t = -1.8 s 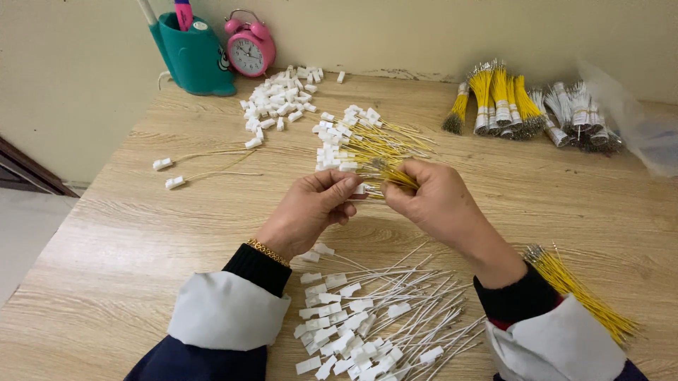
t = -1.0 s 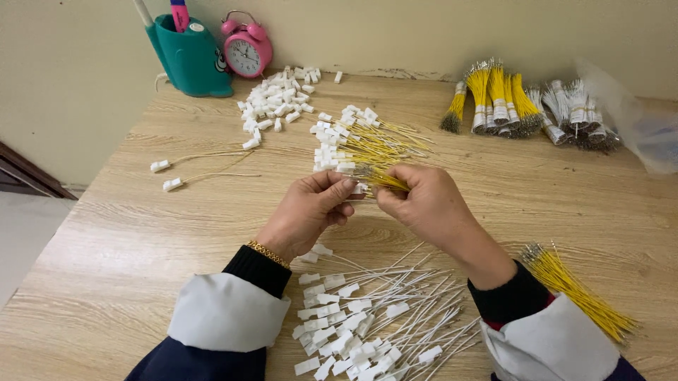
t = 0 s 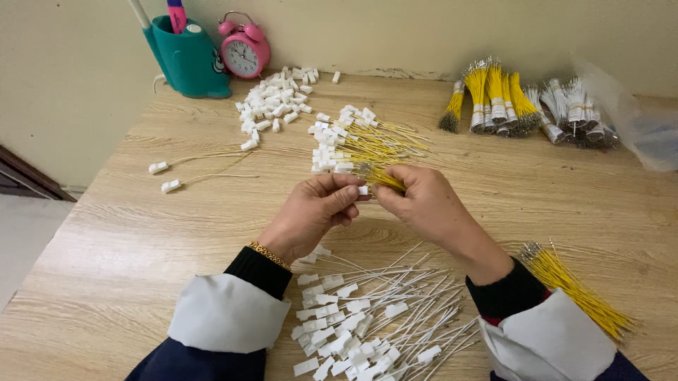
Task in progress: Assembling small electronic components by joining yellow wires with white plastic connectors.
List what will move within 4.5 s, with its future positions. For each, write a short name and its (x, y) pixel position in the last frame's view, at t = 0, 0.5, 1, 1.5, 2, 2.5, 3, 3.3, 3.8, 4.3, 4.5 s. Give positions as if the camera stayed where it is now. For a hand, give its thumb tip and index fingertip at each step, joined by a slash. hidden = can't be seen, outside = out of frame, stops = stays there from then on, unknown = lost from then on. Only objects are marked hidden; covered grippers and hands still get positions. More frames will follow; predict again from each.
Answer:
handful of yellow wires: (383, 178) (430, 132) (386, 166) (378, 179) (379, 170) (385, 175) (387, 172) stops
left hand: (356, 188)/(359, 183) (355, 189)/(359, 183) (351, 173)/(350, 163) (362, 178)/(361, 181) (355, 174)/(361, 178) (356, 177)/(362, 180) (357, 177)/(362, 181) (348, 183)/(351, 161) stops
right hand: (379, 193)/(379, 196) (418, 135)/(406, 147) (384, 173)/(384, 186) (372, 187)/(381, 205) (379, 171)/(385, 201) (368, 185)/(375, 189) (374, 184)/(382, 189) (378, 181)/(381, 182) (379, 184)/(377, 182) (380, 184)/(382, 180) (383, 187)/(384, 184)

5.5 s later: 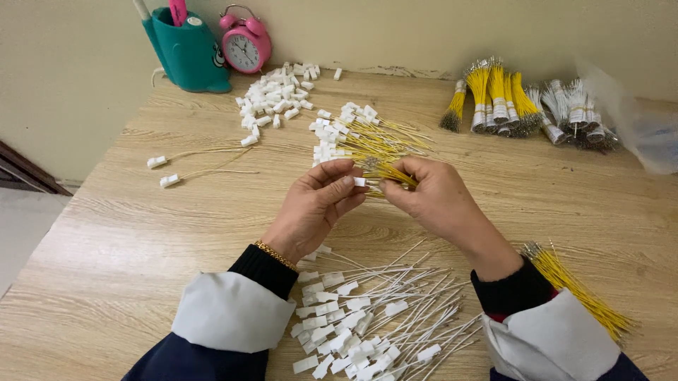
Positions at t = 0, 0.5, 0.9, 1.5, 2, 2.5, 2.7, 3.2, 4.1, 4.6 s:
handful of yellow wires: (391, 173) (384, 176) (387, 172) (382, 171) (388, 168) (386, 178) (385, 178) (381, 182) (460, 147) (392, 164)
white connector with wire lead: (359, 182) (363, 186) (366, 185) hidden hidden (337, 199) (337, 199) (337, 199) (337, 199) hidden
white connector with wire lead: (323, 250) (323, 250) (323, 250) (323, 250) (323, 250) (323, 248) (331, 247) (331, 246) (346, 203) (355, 177)
left hand: (351, 179)/(351, 165) (356, 183)/(355, 170) (358, 182)/(356, 169) (362, 177)/(360, 166) (354, 177)/(357, 176) (323, 255)/(323, 237) (328, 250)/(328, 244) (326, 249)/(329, 244) (350, 176)/(352, 164) (353, 178)/(355, 165)
right hand: (385, 188)/(384, 186) (378, 189)/(379, 187) (385, 183)/(382, 187) (379, 174)/(388, 204) (378, 178)/(382, 186) (375, 189)/(380, 195) (375, 190)/(380, 196) (372, 193)/(375, 198) (431, 159)/(432, 152) (383, 181)/(382, 180)

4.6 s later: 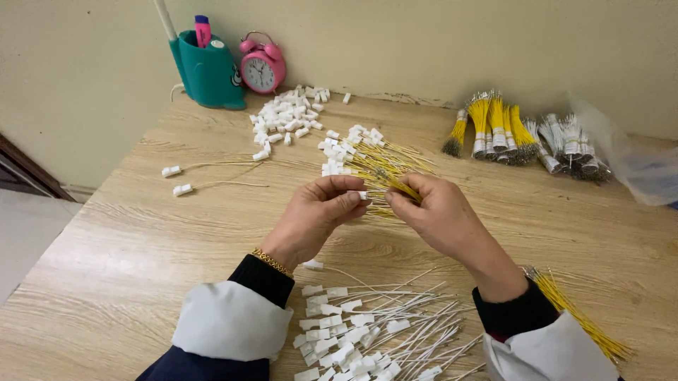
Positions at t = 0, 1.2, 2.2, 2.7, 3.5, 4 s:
handful of yellow wires: (398, 185) (392, 190) (405, 170) (391, 178) (385, 182) (386, 193)
white connector with wire lead: (362, 196) (364, 203) (361, 199) (360, 205) (345, 236) (345, 236)
left hand: (360, 197)/(362, 184) (367, 205)/(364, 192) (358, 199)/(355, 187) (363, 190)/(355, 166) (360, 191)/(363, 191) (354, 189)/(356, 191)
right hand: (389, 200)/(388, 199) (382, 203)/(385, 207) (400, 182)/(393, 192) (395, 184)/(386, 199) (388, 185)/(383, 199) (376, 207)/(374, 209)

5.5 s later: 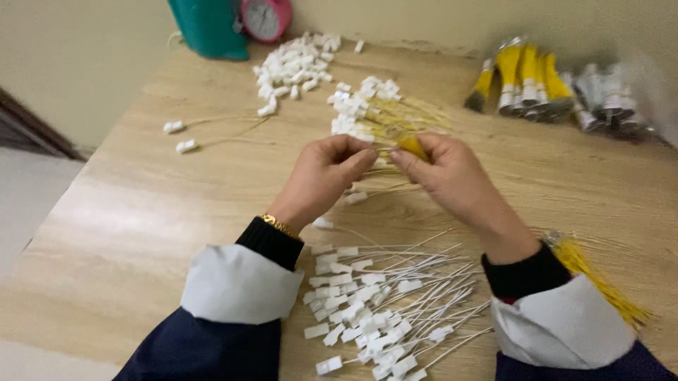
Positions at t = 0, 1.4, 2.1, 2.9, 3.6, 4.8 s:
handful of yellow wires: (411, 145) (500, 109) (424, 138) (416, 144) (411, 148) (463, 99)
white connector with wire lead: (323, 223) hidden (369, 149) (374, 150) (378, 156) (345, 192)
left hand: (374, 156)/(373, 157) (376, 149)/(384, 137) (369, 151)/(370, 132) (368, 151)/(372, 135) (372, 155)/(374, 140) (356, 201)/(356, 178)
right hand: (394, 156)/(402, 167) (459, 127)/(467, 122) (411, 156)/(409, 153) (400, 154)/(404, 152) (399, 155)/(402, 155) (460, 113)/(449, 113)

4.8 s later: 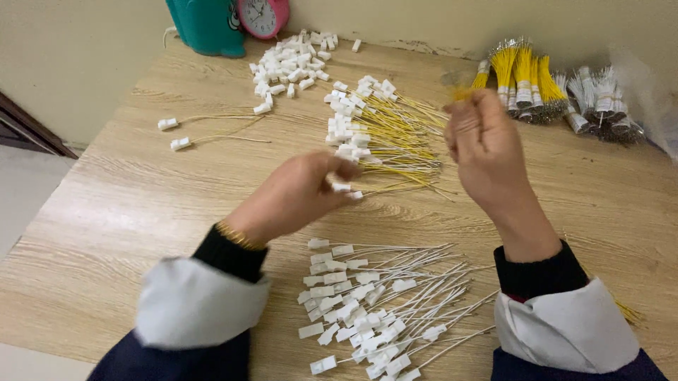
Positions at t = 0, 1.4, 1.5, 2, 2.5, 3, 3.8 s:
handful of yellow wires: (461, 95) (397, 143) (391, 148) (390, 144) (386, 141) (385, 140) (397, 136)
left hand: (352, 197)/(352, 174) (379, 154)/(377, 141) (381, 154)/(377, 144) (381, 145)/(378, 150) stops
right hand: (457, 110)/(446, 110) (410, 147)/(405, 161) (402, 147)/(397, 162) (398, 149)/(397, 159) (396, 142)/(389, 158) (393, 142)/(390, 155) (390, 148)/(392, 153)

